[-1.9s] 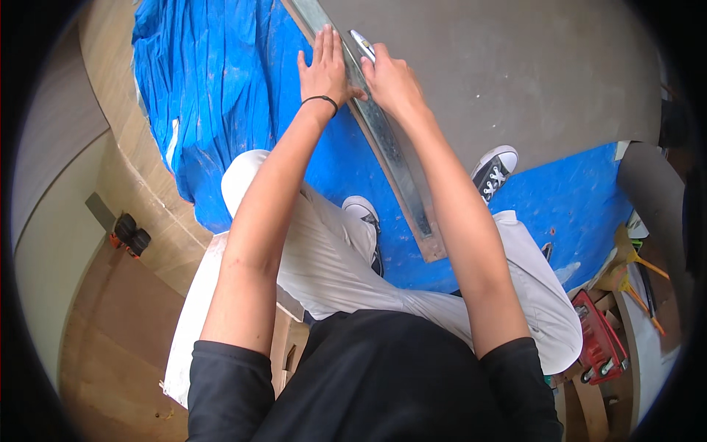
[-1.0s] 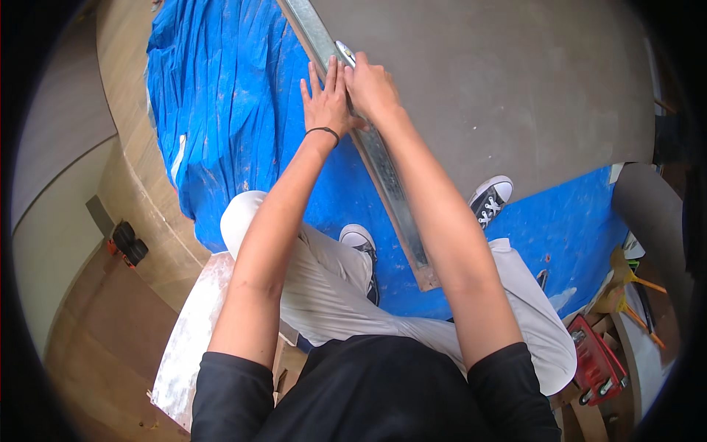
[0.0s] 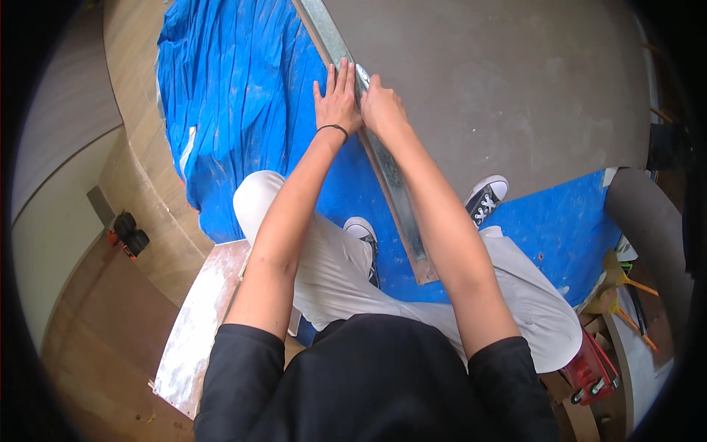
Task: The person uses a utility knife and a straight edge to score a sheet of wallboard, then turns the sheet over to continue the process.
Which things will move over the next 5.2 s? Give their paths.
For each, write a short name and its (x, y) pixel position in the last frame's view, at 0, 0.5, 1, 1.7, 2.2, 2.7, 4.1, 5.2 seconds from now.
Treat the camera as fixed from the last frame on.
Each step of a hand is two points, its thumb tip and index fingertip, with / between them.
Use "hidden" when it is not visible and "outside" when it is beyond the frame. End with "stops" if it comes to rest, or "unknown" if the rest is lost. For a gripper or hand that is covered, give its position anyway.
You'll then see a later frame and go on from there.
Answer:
silver utility knife: (363, 77) (394, 145) (378, 88) (364, 82) (408, 187) (398, 133) (418, 217) (368, 82)
left hand: (364, 100)/(350, 64) (372, 126)/(353, 65) (369, 120)/(350, 61) (360, 99)/(350, 63) (371, 126)/(351, 65) (371, 122)/(351, 60) (373, 121)/(351, 61) (362, 98)/(351, 60)
right hand: (364, 93)/(375, 87) (391, 154)/(400, 147) (378, 101)/(388, 99) (367, 99)/(374, 94) (407, 199)/(415, 194) (396, 145)/(405, 141) (419, 229)/(426, 225) (367, 100)/(377, 98)

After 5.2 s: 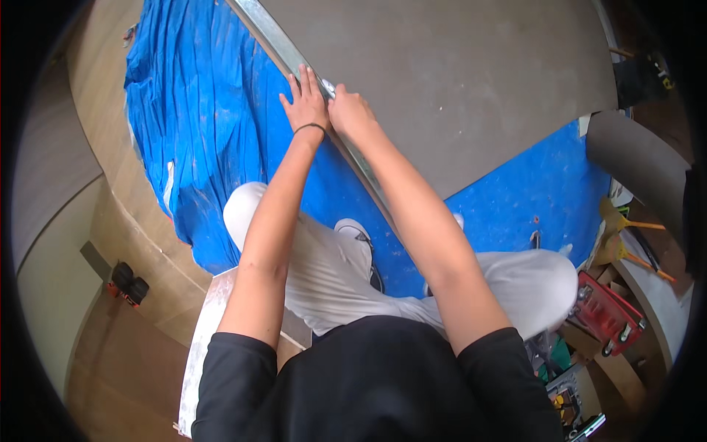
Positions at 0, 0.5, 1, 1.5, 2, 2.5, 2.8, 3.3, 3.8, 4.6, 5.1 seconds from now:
silver utility knife: (329, 90) (334, 100) (331, 95) (366, 147) (375, 142) (349, 126) (348, 124) (403, 214) (383, 152) (360, 136) (358, 134)
left hand: (327, 106)/(309, 72) (329, 111)/(308, 74) (329, 111)/(307, 72) (337, 130)/(306, 72) (335, 127)/(305, 70) (336, 127)/(305, 70) (335, 127)/(305, 69) (334, 127)/(304, 70) (339, 140)/(319, 101) (351, 147)/(335, 111) (350, 148)/(336, 112)
right hand: (332, 107)/(341, 103) (334, 111)/(344, 110) (334, 109)/(342, 104) (369, 164)/(377, 158) (376, 156)/(384, 154) (351, 139)/(359, 136) (353, 140)/(358, 133) (400, 222)/(409, 213) (373, 173)/(393, 156) (359, 145)/(368, 143) (357, 144)/(366, 141)

